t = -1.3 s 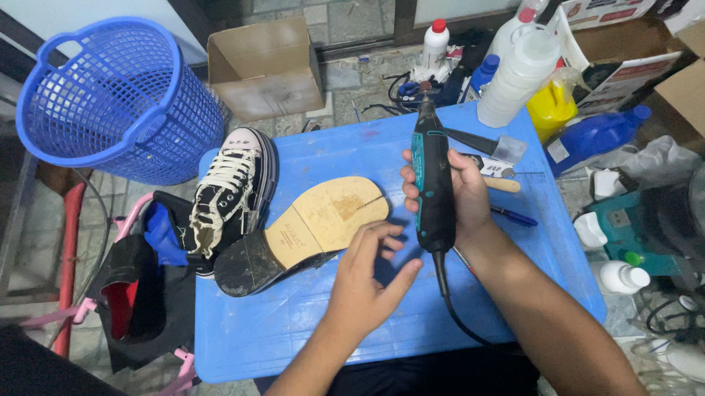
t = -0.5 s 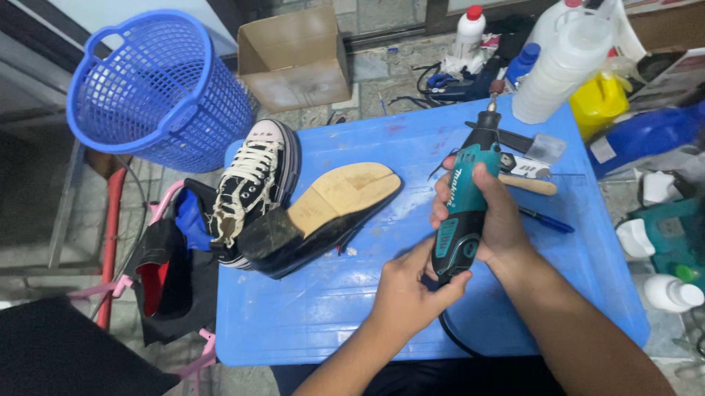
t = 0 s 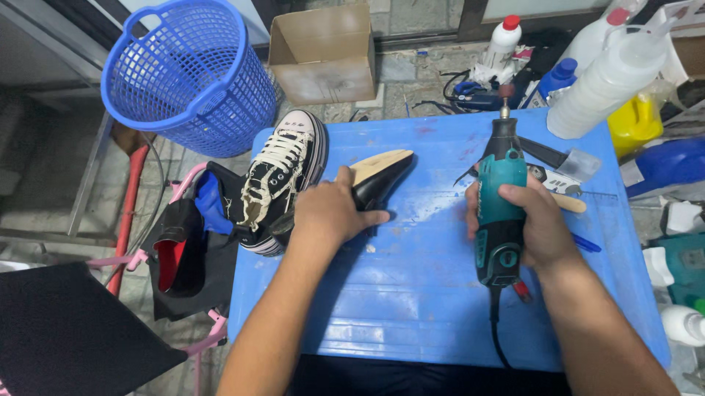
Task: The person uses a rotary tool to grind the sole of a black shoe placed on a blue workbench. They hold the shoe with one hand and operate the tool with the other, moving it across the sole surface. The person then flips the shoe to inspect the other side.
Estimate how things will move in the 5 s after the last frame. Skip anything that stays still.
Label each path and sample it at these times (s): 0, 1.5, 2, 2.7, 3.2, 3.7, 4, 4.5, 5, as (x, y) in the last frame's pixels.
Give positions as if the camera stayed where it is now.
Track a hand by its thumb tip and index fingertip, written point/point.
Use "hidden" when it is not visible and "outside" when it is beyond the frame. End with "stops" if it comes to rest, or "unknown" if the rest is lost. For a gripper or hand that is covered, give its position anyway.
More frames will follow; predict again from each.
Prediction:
teal and black rotary tool: (501, 204) (499, 214) (482, 227) (504, 215) (519, 218) (470, 242) (485, 243) (474, 248) (471, 251)
black dress shoe with tan sole: (350, 192) (373, 210) (373, 210) (389, 231) (352, 195) (349, 204) stops
black and white laced sneaker: (281, 179) outside hidden hidden hidden hidden hidden hidden hidden
left hand: (388, 224)/(341, 180) outside (149, 308)/(119, 289) (357, 206)/(325, 177) (322, 213)/(306, 147) (286, 173)/(296, 153) stops
right hand: (506, 186)/(480, 170) (509, 207)/(482, 203) (486, 211)/(458, 202) (519, 206)/(480, 188) (494, 237)/(502, 191) (446, 262)/(443, 203) (458, 264)/(461, 211) (452, 267)/(446, 210) (451, 272)/(440, 215)

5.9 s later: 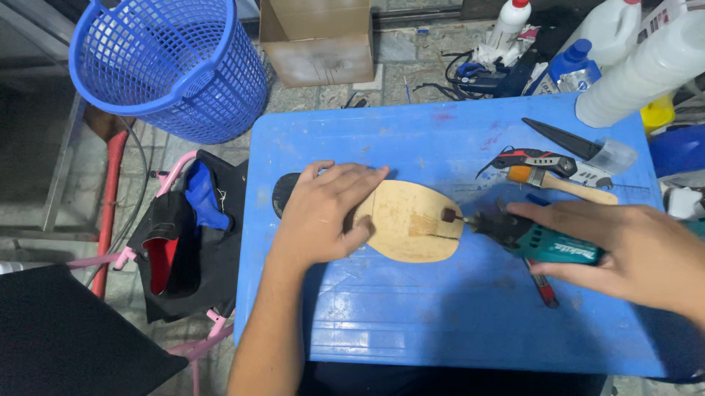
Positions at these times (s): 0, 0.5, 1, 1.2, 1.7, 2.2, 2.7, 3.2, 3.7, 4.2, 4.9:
teal and black rotary tool: (556, 244) (513, 247) (506, 257) (508, 251) (510, 242) (505, 244) (515, 248) (515, 260) (513, 248) (520, 254) (513, 260)
left hand: (373, 227)/(385, 170) (377, 274)/(395, 174) (377, 267)/(394, 177) (378, 268)/(395, 177) (379, 266)/(395, 177) (380, 266)/(396, 175) (380, 265)/(397, 173) (384, 264)/(403, 173) stops
right hand: (535, 273)/(514, 201) (489, 268)/(470, 206) (482, 273)/(465, 213) (484, 271)/(468, 212) (488, 266)/(471, 207) (482, 268)/(465, 209) (491, 271)/(477, 214) (493, 279)/(478, 219) (491, 272)/(476, 214) (501, 273)/(483, 219) (495, 276)/(476, 222)

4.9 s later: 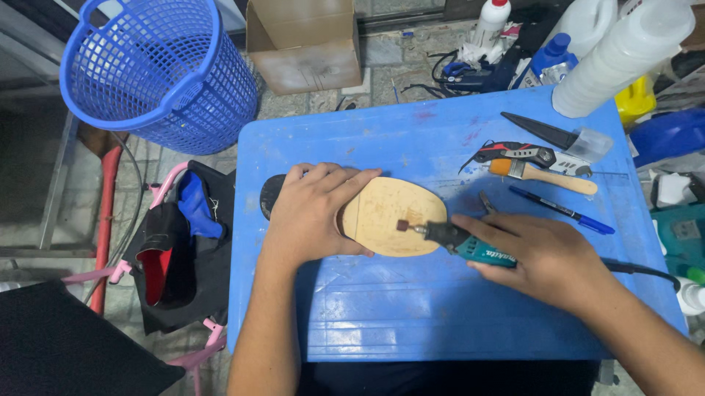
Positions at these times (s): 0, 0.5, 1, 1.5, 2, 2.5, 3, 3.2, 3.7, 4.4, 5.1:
teal and black rotary tool: (493, 251) (498, 256) (499, 253) (498, 256) (500, 258) (503, 255) (513, 245) (509, 249) (512, 249) (516, 253) (519, 251)
right hand: (478, 268)/(456, 216) (480, 271)/(459, 217) (481, 266)/(465, 214) (483, 269)/(461, 217) (483, 269)/(466, 220) (487, 268)/(468, 219) (489, 261)/(476, 205) (488, 267)/(474, 215) (489, 268)/(474, 215) (495, 270)/(479, 220) (502, 269)/(484, 217)

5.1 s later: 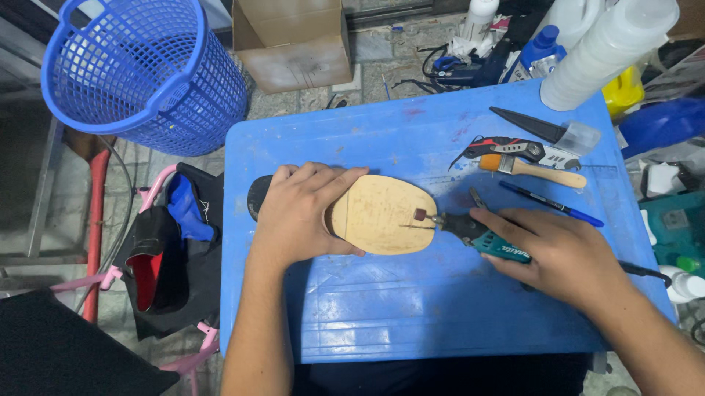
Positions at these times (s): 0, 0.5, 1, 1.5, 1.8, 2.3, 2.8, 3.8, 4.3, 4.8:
teal and black rotary tool: (508, 246) (504, 251) (496, 252) (496, 255) (495, 247) (480, 245) (461, 232) (465, 217) (459, 227) (458, 226)
left hand: (357, 256)/(365, 170) (357, 257)/(366, 171) (356, 257)/(365, 171) (355, 256)/(364, 172) (354, 257)/(364, 172) (357, 257)/(363, 166) (357, 260)/(360, 161) (354, 258)/(352, 179) stops
right hand: (491, 265)/(472, 214) (488, 267)/(471, 218) (479, 264)/(463, 216) (480, 265)/(462, 214) (477, 264)/(461, 212) (463, 263)/(447, 213) (447, 250)/(420, 190) (450, 239)/(425, 181) (444, 246)/(414, 187) (442, 248)/(413, 188)

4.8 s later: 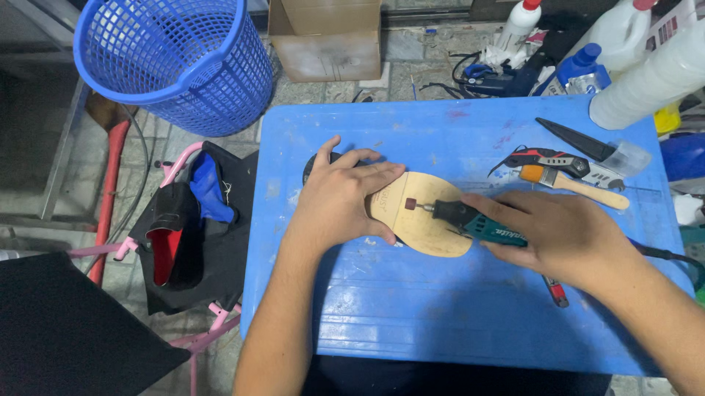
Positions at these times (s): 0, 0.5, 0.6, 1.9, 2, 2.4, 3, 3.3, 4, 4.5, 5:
teal and black rotary tool: (503, 230) (503, 230) (502, 227) (507, 258) (507, 258) (502, 258) (542, 262) (533, 264) (535, 267) (572, 249) (527, 264)
black dress shoe with tan sole: (388, 202) (387, 203) (386, 203) (390, 202) (390, 201) (390, 202) (390, 204) (392, 203) (406, 199) (382, 207) (383, 206)
left hand: (386, 249)/(401, 170) (388, 251)/(401, 171) (389, 250)/(401, 171) (387, 250)/(405, 168) (388, 249)/(406, 167) (387, 248)/(406, 167) (382, 250)/(409, 172) (384, 250)/(412, 173) (404, 207)/(421, 150) (369, 234)/(374, 168) (388, 237)/(357, 158)
right hand: (483, 250)/(460, 187) (483, 252)/(459, 188) (485, 251)/(461, 186) (493, 275)/(467, 222) (490, 273)/(466, 220) (487, 275)/(463, 219) (519, 282)/(493, 230) (519, 283)/(484, 234) (513, 286)/(490, 236) (544, 268)/(552, 200) (511, 272)/(515, 214)

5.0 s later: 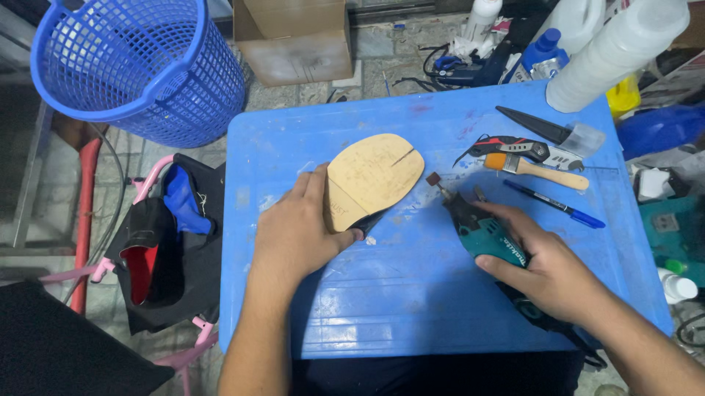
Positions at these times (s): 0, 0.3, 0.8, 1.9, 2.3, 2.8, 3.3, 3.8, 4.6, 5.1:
teal and black rotary tool: (493, 251) (491, 242) (487, 237) (479, 248) (474, 253) (482, 241) (469, 257) (477, 250) stops
left hand: (356, 237)/(319, 161) (358, 240)/(321, 162) (360, 239)/(324, 162) (361, 240)/(325, 163) (361, 237)/(325, 164) (361, 239)/(325, 163) (361, 239)/(324, 164) (361, 241)/(324, 161) (367, 236)/(333, 153) (372, 230)/(337, 151)
right hand: (478, 261)/(480, 203) (473, 255)/(471, 196) (467, 251)/(462, 190) (453, 259)/(454, 203) (451, 267)/(451, 211) (458, 252)/(463, 201) (447, 271)/(450, 216) (450, 261)/(458, 212) (463, 239)/(457, 227) (447, 232)/(446, 221)

